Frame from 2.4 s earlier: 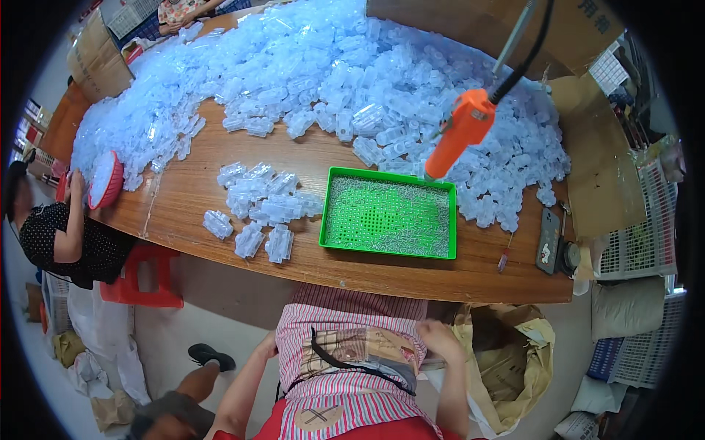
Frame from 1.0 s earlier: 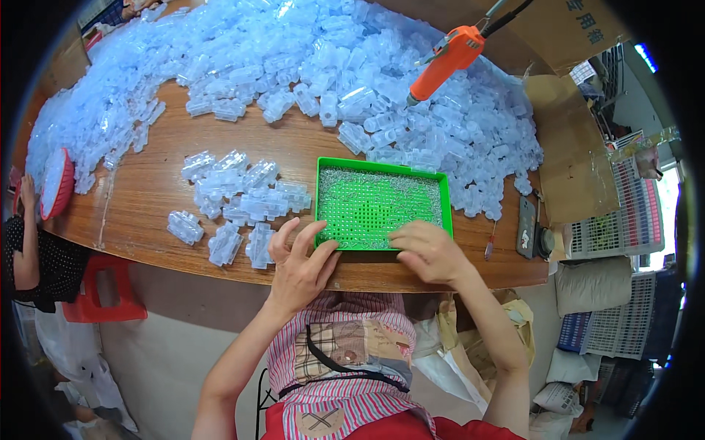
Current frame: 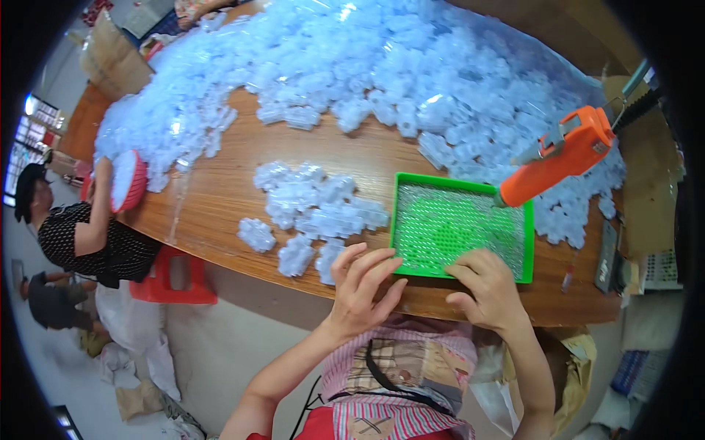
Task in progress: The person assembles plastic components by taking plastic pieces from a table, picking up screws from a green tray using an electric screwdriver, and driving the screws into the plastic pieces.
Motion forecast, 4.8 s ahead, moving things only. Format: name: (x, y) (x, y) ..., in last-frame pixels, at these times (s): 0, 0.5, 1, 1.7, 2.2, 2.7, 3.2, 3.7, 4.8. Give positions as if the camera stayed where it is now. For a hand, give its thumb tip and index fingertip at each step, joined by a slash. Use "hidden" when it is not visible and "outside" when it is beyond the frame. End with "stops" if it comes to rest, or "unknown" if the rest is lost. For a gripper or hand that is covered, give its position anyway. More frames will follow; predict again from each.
orange electric screwdriver: (560, 155) (560, 155) (560, 155) (560, 155) (563, 213) (520, 236) (514, 237) (505, 343) (533, 226)
clear plastic piece: (336, 219) (326, 219) (385, 305) (404, 328) (406, 329) stops
left hand: (392, 276)/(393, 257) (328, 234)/(327, 208) (378, 312)/(372, 285) (403, 327)/(407, 322) (404, 327)/(410, 329) (405, 329)/(413, 326) (406, 328)/(412, 327) (408, 326)/(414, 327) (409, 333)/(411, 319)
right hand: (452, 295)/(458, 265) (611, 394)/(570, 374) (482, 366)/(473, 342) (597, 198)/(615, 154) (553, 205)/(501, 183) (498, 239)/(451, 206) (497, 245)/(450, 210) (474, 391)/(445, 316) (544, 252)/(469, 197)

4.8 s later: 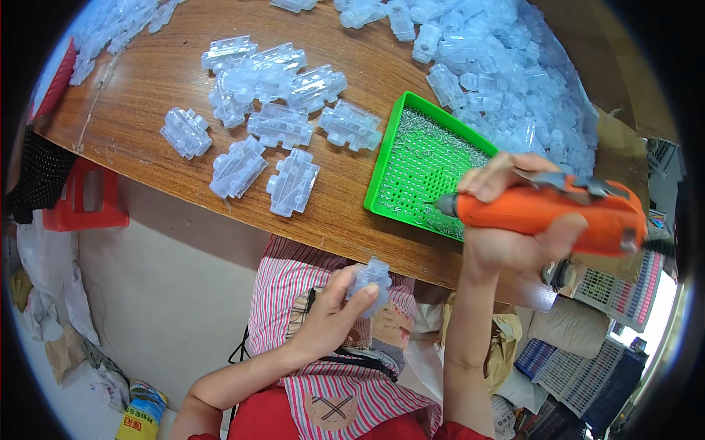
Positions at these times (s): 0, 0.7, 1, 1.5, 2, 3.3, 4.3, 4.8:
orange electric screwdriver: (549, 211) (523, 205) (520, 312) (483, 316) (464, 332) (525, 210) (486, 336) (544, 269)
right hand: (588, 250)/(519, 157) (558, 227)/(480, 150) (559, 381)/(518, 273) (496, 385)/(441, 283) (437, 390)/(406, 282) (560, 250)/(488, 163) (477, 398)/(426, 296) (573, 320)/(522, 204)

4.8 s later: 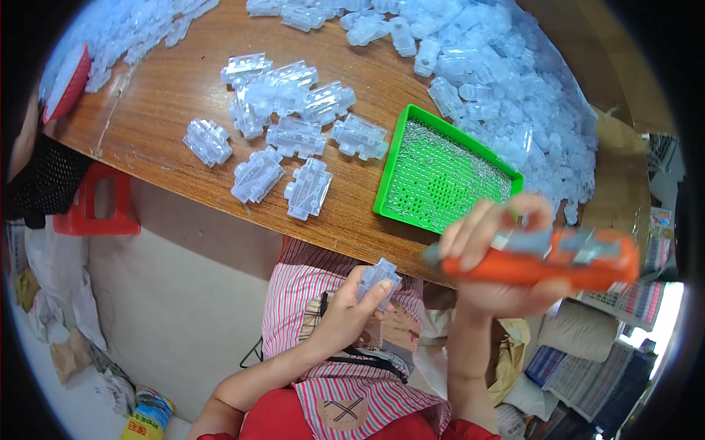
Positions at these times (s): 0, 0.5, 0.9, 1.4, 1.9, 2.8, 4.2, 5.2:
orange electric screwdriver: (540, 257) (569, 119) (569, 119) (569, 119) (569, 119) (543, 182) (507, 291) (546, 210)
clear plastic piece: (379, 283) (398, 262) (519, 276) hidden hidden hidden hidden hidden
clear plastic piece: (359, 136) (359, 136) (359, 136) (359, 136) (359, 136) (373, 293) (379, 280) (376, 291)
left hand: (385, 283)/(388, 279) (388, 236)/(407, 236) (419, 249)/(416, 224) (312, 125)/(317, 99) (336, 149)/(358, 107) (376, 291)/(383, 285) (379, 278)/(382, 277) (375, 286)/(378, 276)
right hand: (570, 301)/(513, 198) (469, 245)/(516, 199) (533, 283)/(526, 275) (541, 323)/(542, 322) (568, 162)/(585, 143) (521, 180)/(484, 138) (510, 349)/(466, 242) (545, 222)/(500, 150)

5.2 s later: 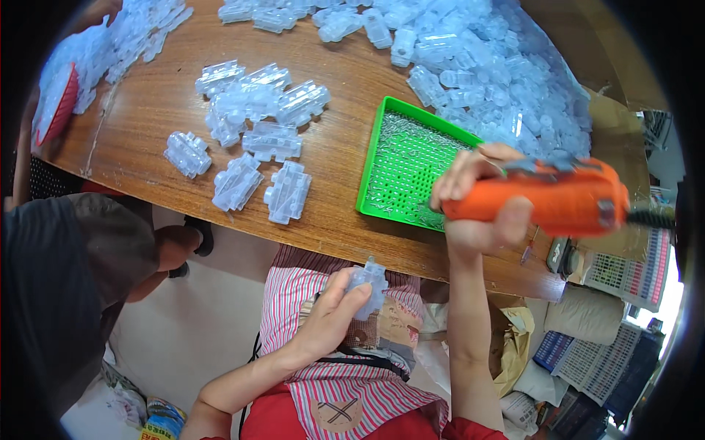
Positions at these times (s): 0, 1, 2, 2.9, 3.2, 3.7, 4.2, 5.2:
orange electric screwdriver: (535, 198) (512, 309) (528, 273) (519, 176) (516, 179) (511, 302) (483, 311) (542, 187)
clear plastic piece: (367, 289) (371, 272) (374, 275) (365, 282) (366, 278) (372, 277) (369, 276) (354, 130)
left hand: (364, 285)/(368, 274) (375, 282)/(364, 269) (377, 288)/(366, 269) (370, 287)/(369, 273) (369, 285)/(367, 273) (377, 281)/(375, 277) (376, 285)/(369, 277) (343, 138)/(326, 116)
right hand: (535, 211)/(483, 136) (506, 369)/(465, 255) (525, 316)/(486, 198) (503, 178)/(460, 127) (496, 185)/(457, 131) (493, 363)/(459, 248) (425, 341)/(408, 269) (521, 180)/(515, 136)

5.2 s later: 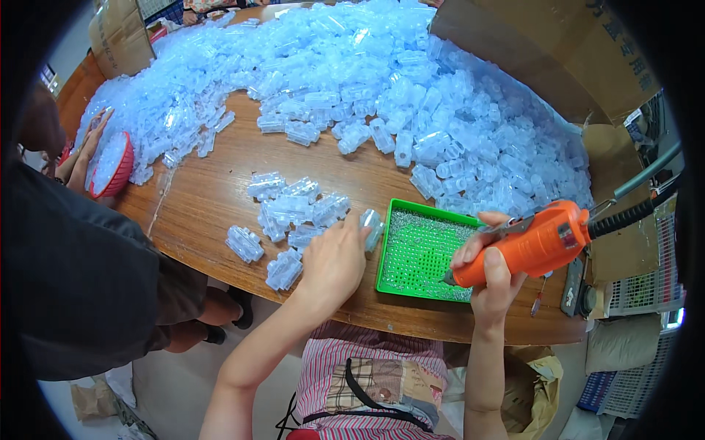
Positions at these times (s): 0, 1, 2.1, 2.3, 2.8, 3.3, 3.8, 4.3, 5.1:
orange electric screwdriver: (522, 246) (487, 241) (477, 247) (475, 248) (484, 316) (489, 318) (465, 329) (456, 331) (444, 345)
clear plastic piece: hidden (351, 339) (382, 347) (384, 346) (381, 345) (392, 350) (387, 344) stops
left hand: (363, 234)/(350, 217) (369, 357)/(358, 322) (381, 350)/(390, 338) (383, 344)/(394, 338) (390, 350)/(396, 348) (393, 355)/(391, 339) (397, 347)/(399, 340) stops
right hand: (486, 250)/(482, 216) (451, 240)/(447, 227) unknown

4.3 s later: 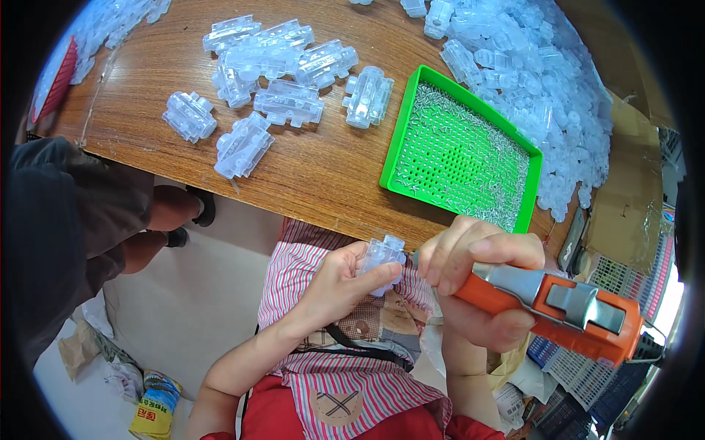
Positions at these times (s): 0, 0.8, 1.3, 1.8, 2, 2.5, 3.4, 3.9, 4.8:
orange electric screwdriver: (540, 301) (510, 314) (592, 234) (554, 161) (553, 162) (553, 311) (500, 312) (569, 166) (570, 190)
clear plastic piece: (381, 263) (382, 261) (388, 272) (382, 270) (382, 268) (394, 257) (382, 252) (386, 263) (387, 261)
left hand: (395, 268)/(397, 260) (395, 269)/(398, 260) (393, 279)/(395, 258) (377, 274)/(375, 257) (381, 275)/(381, 258) (396, 263)/(393, 261) (392, 263)/(392, 257) (380, 276)/(380, 254) (393, 267)/(401, 260)
right hand: (522, 359)/(476, 246) (458, 343)/(436, 261) (609, 249)/(562, 145) (529, 145)/(497, 117) (542, 153)/(494, 115) (568, 378)/(526, 269) (429, 338)/(413, 259) (564, 161)/(507, 108) (585, 200)/(520, 114)

